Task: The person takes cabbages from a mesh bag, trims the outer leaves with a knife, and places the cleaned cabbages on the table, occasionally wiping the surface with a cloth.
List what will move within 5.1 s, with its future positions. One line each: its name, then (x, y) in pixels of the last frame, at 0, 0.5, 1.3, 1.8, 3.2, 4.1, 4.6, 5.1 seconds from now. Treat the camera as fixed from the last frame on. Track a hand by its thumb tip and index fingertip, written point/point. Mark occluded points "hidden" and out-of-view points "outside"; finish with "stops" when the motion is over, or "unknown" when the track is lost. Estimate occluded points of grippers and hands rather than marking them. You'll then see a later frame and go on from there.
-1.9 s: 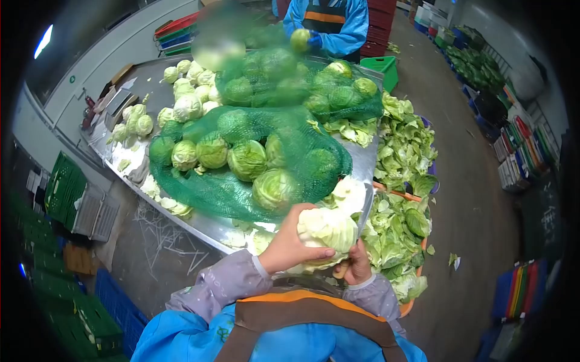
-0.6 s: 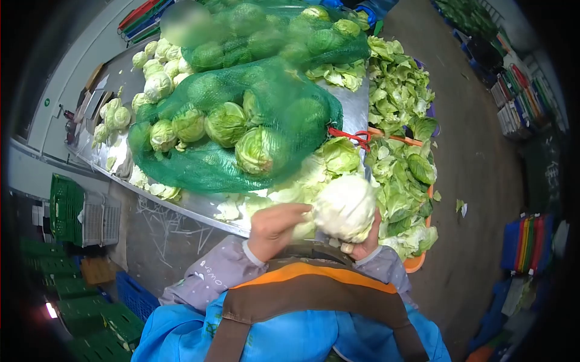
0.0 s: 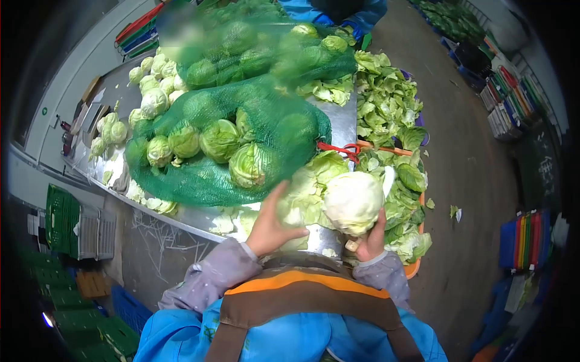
pale white cabbage: (353, 202) (307, 202) (296, 208) (306, 213) (314, 222) (284, 219) (299, 209) (319, 224)
curved knife with wooden handle: (385, 188) (384, 195) (347, 179) (342, 192) (334, 205) (348, 194) (365, 184) (338, 250)
left hand: (296, 214)/(288, 184) (298, 203)/(294, 181) (272, 181)/(307, 189) (292, 196)/(306, 198) (316, 237)/(300, 193) (298, 236)/(284, 199) (270, 190)/(314, 204) (301, 227)/(307, 200)
right hand: (380, 206)/(360, 198) (342, 208)/(363, 176) (327, 188)/(322, 188) (331, 204)/(324, 197) (329, 207)/(335, 197) (332, 212)/(332, 206) (361, 210)/(343, 176) (349, 207)/(315, 210)

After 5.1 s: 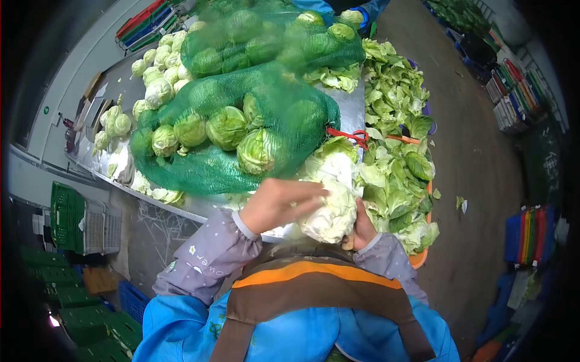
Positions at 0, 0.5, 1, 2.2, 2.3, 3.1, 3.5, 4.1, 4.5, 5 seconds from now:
pale white cabbage: (327, 212) (325, 227) (299, 232) (108, 144) stops
small green cabbage: (165, 140) (165, 140) (165, 140) (165, 140) (166, 138) (162, 156) (163, 152) (181, 157) (303, 199) (303, 202)
curved knife with wooden handle: (349, 237) (323, 186) (275, 191) (236, 147) (228, 150) (289, 186) (344, 194) (373, 189) (381, 200) (381, 213)
pile of loose cabbage leaves: (330, 167) (330, 167) (330, 167) (330, 167) (330, 167) (330, 167) (330, 167) (352, 181) (380, 190) (365, 199)
left hand: (313, 212)/(319, 185) (285, 243)/(296, 189) (237, 167)/(231, 155) (140, 137)/(145, 131) (166, 140)/(160, 125) (156, 144)/(154, 133) (157, 155)/(161, 137) (183, 184)/(174, 128) (303, 218)/(321, 182) (311, 217)/(314, 175)
right hand: (360, 192)/(326, 196) (328, 202)/(305, 207) (269, 223)/(265, 202) (221, 171)/(227, 169) (216, 173)/(221, 172) (277, 192)/(282, 191) (320, 206)/(324, 201) (363, 186)/(361, 183) (369, 203)/(378, 205) (368, 226)/(369, 231)

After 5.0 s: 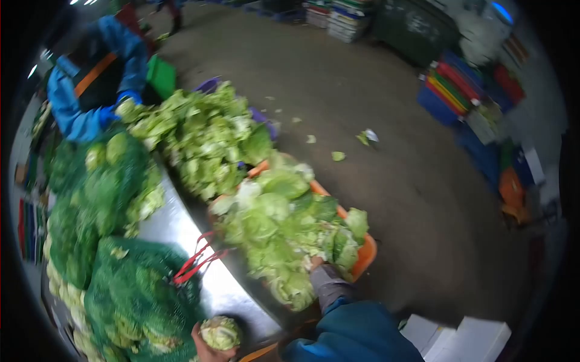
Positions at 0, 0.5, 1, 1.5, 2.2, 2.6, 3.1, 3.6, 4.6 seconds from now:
small green cabbage: (220, 334) (233, 333) (236, 333) (239, 334) (235, 330) (234, 338) (238, 324) (239, 324) (245, 327)
curved knife with wooden handle: (283, 284) (291, 305) (255, 334) (250, 316) (231, 310) (235, 321) (242, 336) (228, 322) (230, 315)
pile of loose cabbage leaves: (276, 244) (264, 259) stops
left hand: (232, 349)/(200, 322) (248, 347)/(213, 329) (249, 345)/(213, 331) (248, 348)/(211, 330) (251, 347)/(212, 330) (252, 352)/(202, 335) (256, 349)/(216, 329) (258, 345)/(217, 321) (255, 347)/(220, 325)
right hand: (302, 259)/(307, 261) (291, 309)/(287, 299) (268, 335)/(261, 331) (261, 317)/(254, 310) (227, 315)/(223, 305) (250, 277)/(258, 273) (258, 341)/(243, 324) (240, 330)/(228, 315) (241, 337)/(234, 317)

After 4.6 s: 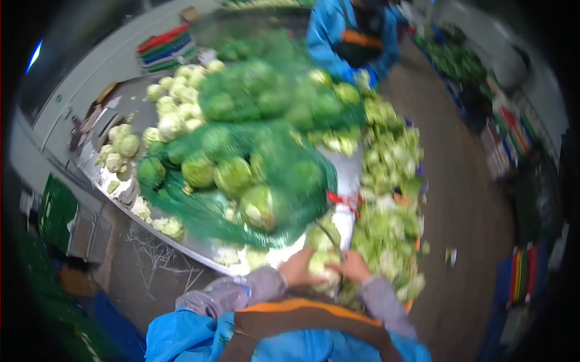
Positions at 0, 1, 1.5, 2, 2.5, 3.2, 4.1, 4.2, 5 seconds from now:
small green cabbage: (324, 266) (326, 265) (313, 258) (312, 256) (269, 247) (245, 243) (199, 220) (206, 227) (209, 225)
curved knife with wooden handle: (336, 247) (345, 255) (349, 272) (338, 251) (331, 247) (273, 229) (210, 222) (210, 228) (209, 221)
left hand: (324, 282)/(314, 248) (325, 283)/(318, 246) (317, 277)/(306, 238) (313, 274)/(305, 235) (272, 258)/(264, 235) (220, 230)/(243, 230) (197, 237)/(197, 204) (203, 244)/(204, 212) (208, 244)/(206, 212)
right hand: (325, 266)/(331, 252) (342, 260)/(347, 250) (342, 275)/(346, 271) (328, 264)/(336, 252) (330, 266)/(330, 253) (261, 250)/(264, 231) (213, 233)/(216, 213) (215, 237)/(217, 217) (211, 227)/(217, 208)

